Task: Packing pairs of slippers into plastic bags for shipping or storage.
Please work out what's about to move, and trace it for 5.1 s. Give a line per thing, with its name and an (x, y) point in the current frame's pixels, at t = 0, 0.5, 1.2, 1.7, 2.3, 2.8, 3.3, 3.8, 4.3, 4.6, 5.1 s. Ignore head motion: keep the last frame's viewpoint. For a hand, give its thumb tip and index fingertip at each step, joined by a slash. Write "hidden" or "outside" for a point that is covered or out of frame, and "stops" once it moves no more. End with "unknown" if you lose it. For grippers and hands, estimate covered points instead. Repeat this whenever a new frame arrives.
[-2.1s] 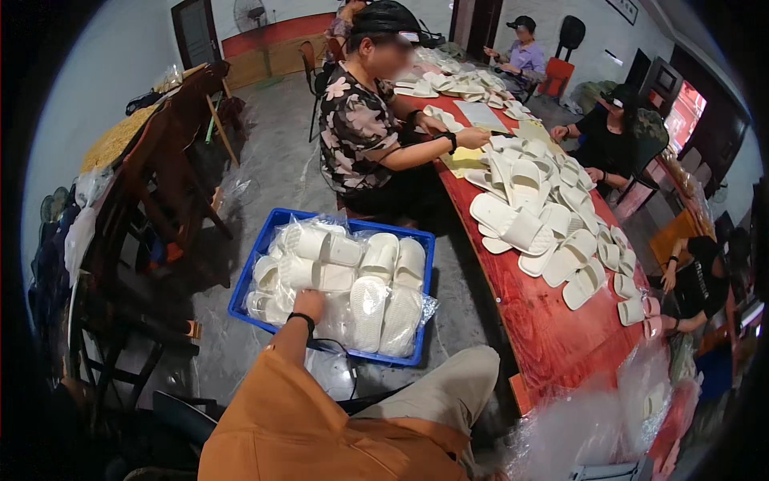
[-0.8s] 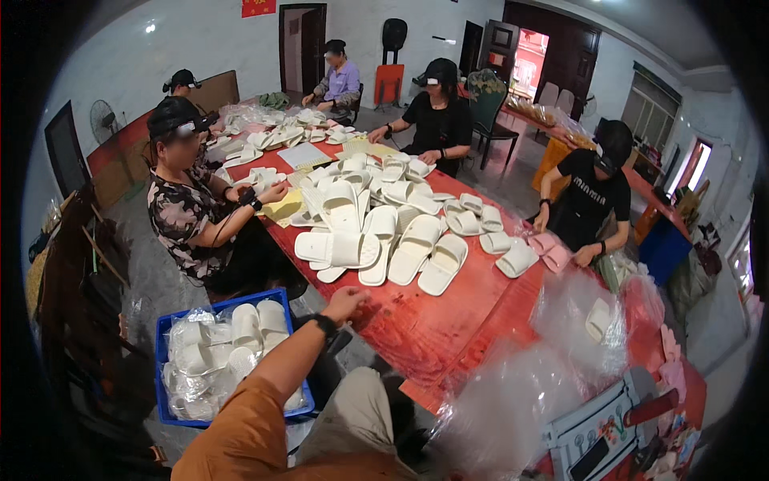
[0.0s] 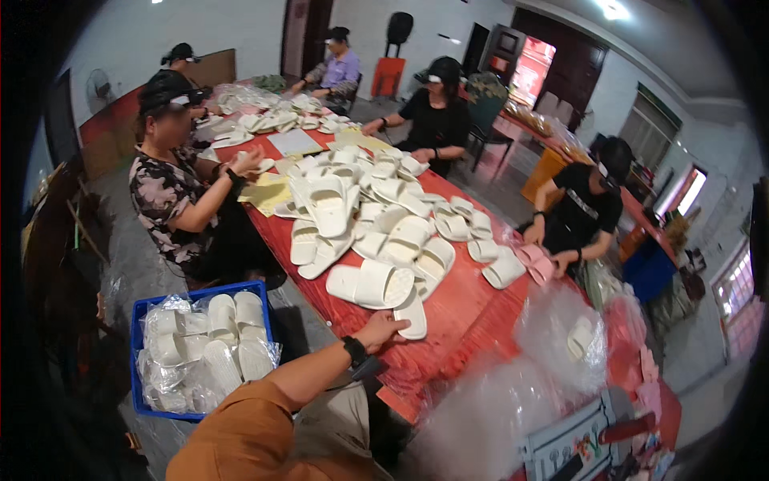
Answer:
white slide slipper: (370, 285) (422, 409) (391, 421) (394, 454) (394, 450) (408, 457) (482, 445) (440, 452) (415, 437) (427, 442) (453, 460)
white slide slipper: (410, 313) (455, 430) (498, 444) (469, 454) (453, 463) (450, 461) (448, 462) (477, 460) (456, 461) (471, 461) (502, 461)
left hand: (409, 322)/(412, 318) (403, 460)/(405, 447) (384, 392)/(398, 387) (394, 438)/(411, 448) (379, 416)/(410, 425) (400, 426)/(424, 435) (444, 443)/(457, 447) (417, 433)/(430, 445) (401, 430)/(414, 425) (412, 437)/(424, 428) (423, 459)/(436, 453)
right hand: outside/(435, 477) (437, 453)/(442, 441) (475, 477)/(482, 471) (444, 476)/(451, 468) outside/(441, 469) outside/(442, 477) (441, 476)/(470, 462) (428, 475)/(436, 469) (429, 466)/(441, 459) (432, 446)/(446, 445) (471, 449)/(479, 448)

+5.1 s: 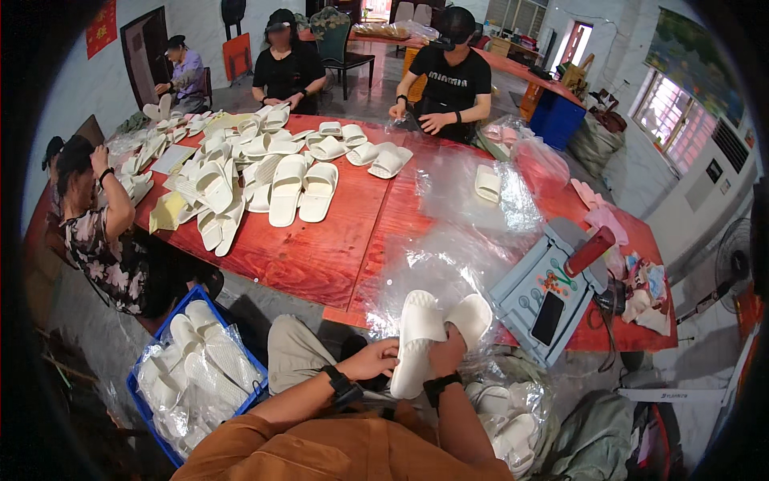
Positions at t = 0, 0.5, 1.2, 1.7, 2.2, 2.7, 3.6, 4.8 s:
white slide slipper: (416, 343) (446, 366) (469, 381) (478, 383) (452, 375) (443, 374) (407, 355) (453, 336)
white slide slipper: (466, 325) hidden hidden hidden (503, 414) (483, 386) (456, 386) (486, 331)
clear plastic bag: (427, 286) (423, 298) (420, 314) (413, 319) (422, 309) (427, 306) (402, 314) (435, 309)
left hand: (397, 358)/(406, 347) (415, 333)/(398, 326) (393, 361)/(399, 335) (382, 353)/(383, 350) (404, 322)/(405, 318) (414, 356)/(419, 349) (432, 389)/(427, 383) (415, 373)/(417, 370)
right hand: (437, 330)/(444, 325) (456, 354)/(456, 348) (484, 368)/(483, 363) (499, 381)/(491, 375) (509, 378)/(498, 373) (503, 371)/(494, 366) (484, 370)/(479, 364) (474, 343)/(476, 338)

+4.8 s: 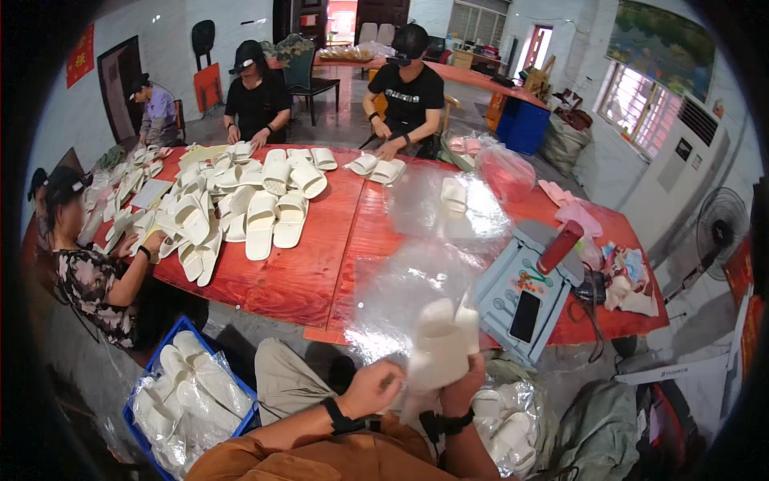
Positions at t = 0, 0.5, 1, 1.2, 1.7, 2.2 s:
white slide slipper: (433, 344) (395, 355) (384, 333) (374, 329) stops
white slide slipper: (464, 335) (437, 340) (429, 328) (419, 330) (419, 337) (424, 335)
clear plastic bag: (411, 319) (409, 325) (403, 324) (396, 321) (402, 327) (395, 325)
left hand: (398, 382)/(400, 379) (389, 387)/(373, 359) (383, 377)/(379, 374) (364, 369)/(358, 366) (354, 370)/(350, 368) (338, 328)/(342, 336)
right hand: (454, 349)/(455, 343) (420, 355)/(424, 355) (407, 341)/(412, 329) (399, 367)/(399, 351) (446, 362)/(457, 356) (462, 341)/(465, 338)

